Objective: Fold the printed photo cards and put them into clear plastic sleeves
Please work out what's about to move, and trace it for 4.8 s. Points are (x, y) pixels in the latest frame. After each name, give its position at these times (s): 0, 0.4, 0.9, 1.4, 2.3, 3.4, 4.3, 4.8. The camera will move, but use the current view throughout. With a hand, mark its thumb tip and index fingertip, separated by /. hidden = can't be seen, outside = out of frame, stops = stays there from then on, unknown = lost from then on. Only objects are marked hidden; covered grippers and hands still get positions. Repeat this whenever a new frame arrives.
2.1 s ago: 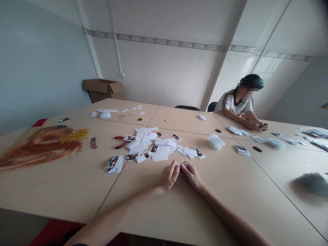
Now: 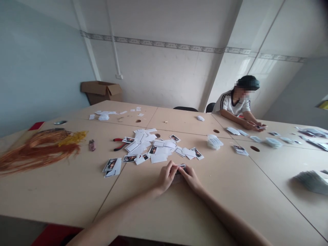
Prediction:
clear plastic sleeve: (178, 177) (181, 167) (183, 168) (183, 168) (185, 165) (185, 167) (183, 163) (180, 163)
left hand: (177, 167)/(178, 170) (180, 169)/(180, 165) (180, 169)/(185, 163) (180, 170)/(184, 163) (178, 174)/(183, 168) (178, 176)/(179, 173) (176, 165)/(172, 165) (181, 171)/(179, 164)
right hand: (179, 168)/(178, 171) (182, 167)/(182, 166) (184, 166)/(183, 165) (185, 165)/(183, 166) (180, 169)/(184, 162) (180, 168)/(185, 169) (179, 170)/(183, 160) (180, 167)/(181, 163)

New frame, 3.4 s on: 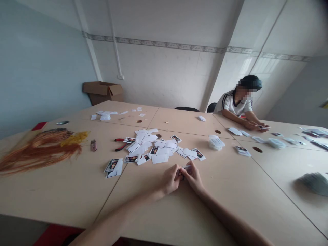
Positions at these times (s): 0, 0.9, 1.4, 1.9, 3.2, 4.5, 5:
clear plastic sleeve: (187, 168) (184, 163) (182, 163) (183, 165) (183, 165) (181, 162) (181, 163)
left hand: (180, 176)/(181, 174) (178, 166)/(174, 165) (182, 172)/(180, 165) (182, 173)/(181, 166) (179, 165)/(181, 166) (181, 170)/(178, 160) (181, 170)/(178, 160)
right hand: (182, 169)/(186, 169) (181, 170)/(185, 161) (181, 168)/(182, 164) (183, 168)/(184, 167) (182, 168)/(183, 170) (182, 168)/(183, 164) (186, 164)/(185, 170)

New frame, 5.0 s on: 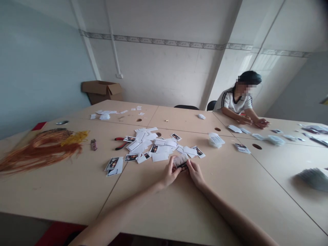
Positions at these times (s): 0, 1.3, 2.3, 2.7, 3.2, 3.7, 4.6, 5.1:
clear plastic sleeve: (180, 161) (180, 169) (183, 171) (185, 174) stops
left hand: (181, 168)/(178, 158) (181, 165)/(179, 163) (181, 166)/(181, 163) (182, 168)/(182, 168) (178, 164)/(178, 169) stops
right hand: (186, 161)/(185, 167) (182, 166)/(181, 166) (186, 161)/(183, 166) (183, 163)/(184, 169) (187, 160)/(187, 169) stops

